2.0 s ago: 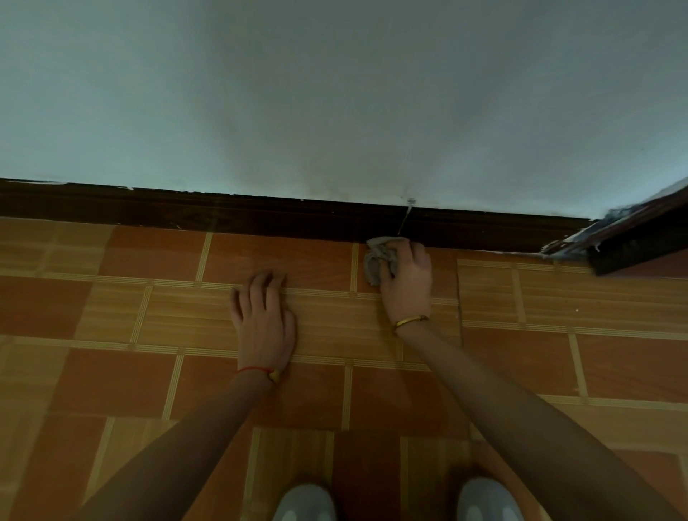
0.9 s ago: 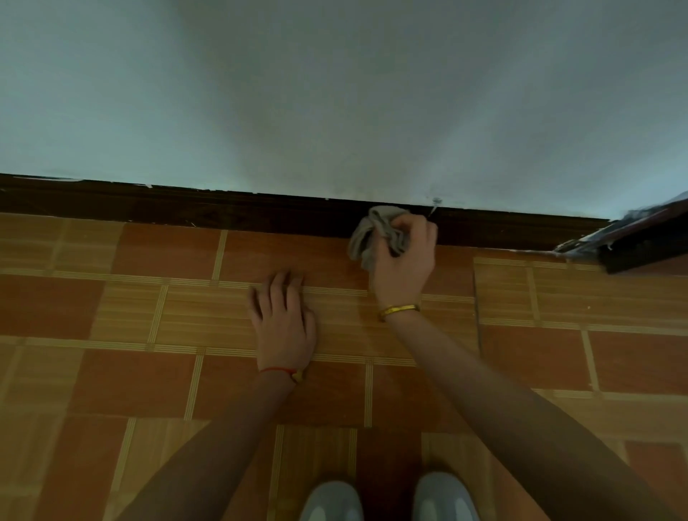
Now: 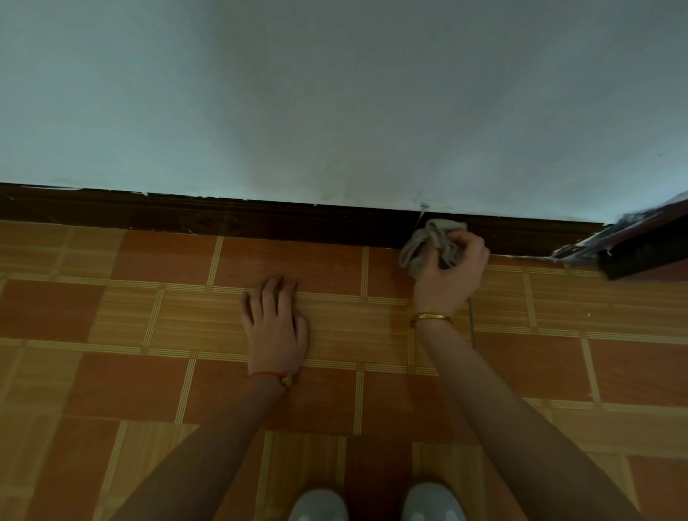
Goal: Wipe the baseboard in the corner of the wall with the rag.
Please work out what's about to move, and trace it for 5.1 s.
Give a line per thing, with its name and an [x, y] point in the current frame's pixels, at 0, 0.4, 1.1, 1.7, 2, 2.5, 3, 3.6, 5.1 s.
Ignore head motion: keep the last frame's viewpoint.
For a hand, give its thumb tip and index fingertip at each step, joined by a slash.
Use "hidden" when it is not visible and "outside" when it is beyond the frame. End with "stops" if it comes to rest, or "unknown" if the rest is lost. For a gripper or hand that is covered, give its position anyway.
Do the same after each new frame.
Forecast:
gray cloth rag: [432, 246] [352, 258] [440, 268] [530, 270] [467, 271] [475, 266] [395, 265] [319, 239] [327, 235]
left hand: [296, 311]/[289, 284] [296, 311]/[290, 284] [360, 305]/[357, 279] [382, 305]/[378, 278] [382, 304]/[376, 279] [347, 311]/[345, 285] [283, 324]/[279, 295] [242, 310]/[242, 282] [234, 303]/[234, 278]
right hand: [431, 242]/[446, 237] [360, 268]/[356, 250] [452, 275]/[449, 258] [538, 275]/[543, 260] [478, 279]/[476, 261] [478, 271]/[484, 257] [405, 270]/[403, 253] [321, 242]/[329, 232] [332, 238]/[339, 229]

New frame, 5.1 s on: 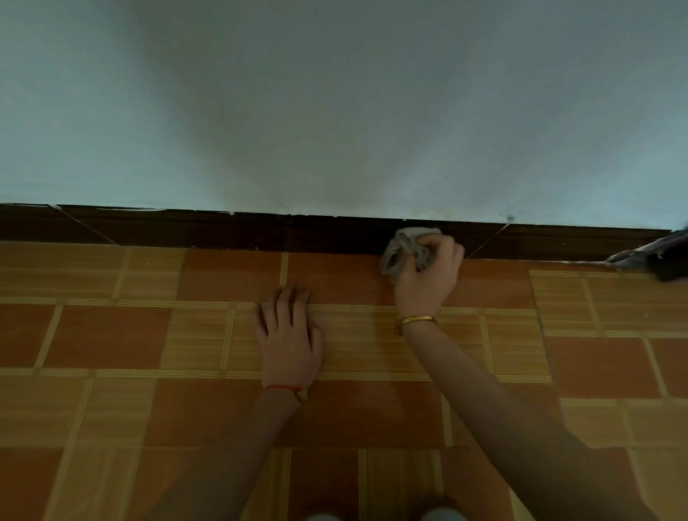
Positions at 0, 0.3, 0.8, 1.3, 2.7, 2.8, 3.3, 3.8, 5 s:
gray cloth rag: [409, 250] [436, 248] [450, 259] [391, 266] [439, 271] [451, 272] [533, 271] [504, 273] [499, 251]
left hand: [310, 320]/[303, 295] [310, 320]/[303, 294] [310, 321]/[303, 295] [310, 321]/[303, 294] [375, 318]/[373, 291] [385, 316]/[382, 288] stops
right hand: [412, 253]/[422, 244] [432, 251]/[444, 241] [446, 259]/[459, 250] [402, 281]/[396, 260] [452, 287]/[448, 267] [467, 283]/[462, 264] [546, 289]/[546, 265] [515, 285]/[513, 265] [497, 250]/[517, 241]

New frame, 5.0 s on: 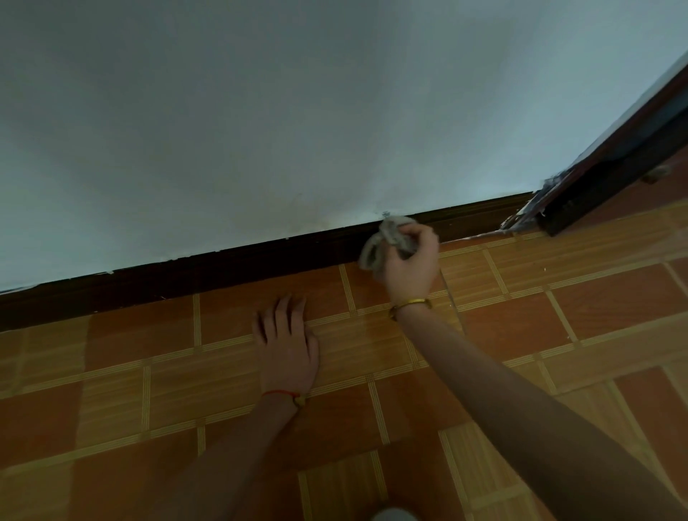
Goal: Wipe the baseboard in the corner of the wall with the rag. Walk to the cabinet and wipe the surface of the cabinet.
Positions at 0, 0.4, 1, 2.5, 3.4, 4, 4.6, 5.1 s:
gray cloth rag: [387, 243] [414, 241] [428, 240] [436, 254] hidden hidden hidden hidden
left hand: [306, 329]/[299, 304] [307, 329]/[299, 304] [331, 322]/[327, 296] [377, 327]/[366, 304] unknown
right hand: [386, 242]/[399, 230] [415, 239]/[422, 227] [431, 239]/[438, 226] [441, 266]/[439, 245] unknown

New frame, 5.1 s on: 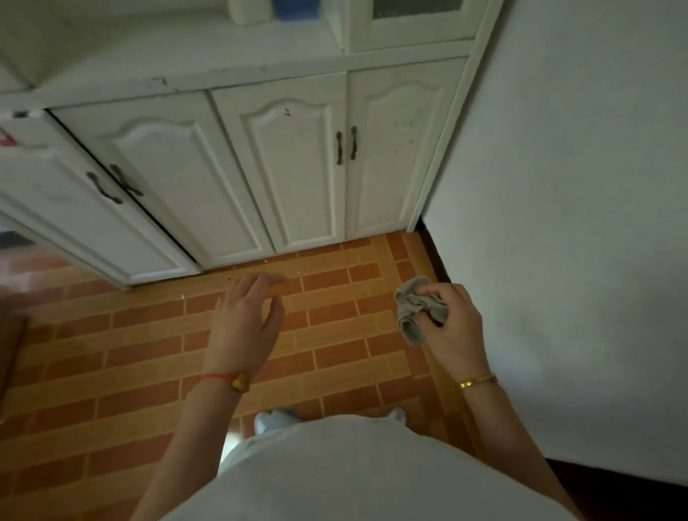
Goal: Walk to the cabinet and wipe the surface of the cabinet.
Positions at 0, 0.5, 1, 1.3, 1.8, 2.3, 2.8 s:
gray cloth rag: [419, 308] [214, 284] [167, 212] [151, 140] [141, 84] [122, 39] outside
left hand: [275, 299]/[284, 282] [46, 322]/[56, 301] [3, 235]/[12, 220] [9, 157]/[15, 142] [36, 88]/[45, 79] [47, 42]/[59, 36] [76, 61]/[86, 58]
right hand: [416, 314]/[418, 294] [214, 286]/[209, 270] [166, 215]/[161, 199] [151, 144]/[147, 128] [140, 89]/[137, 71] [123, 44]/[119, 27] outside

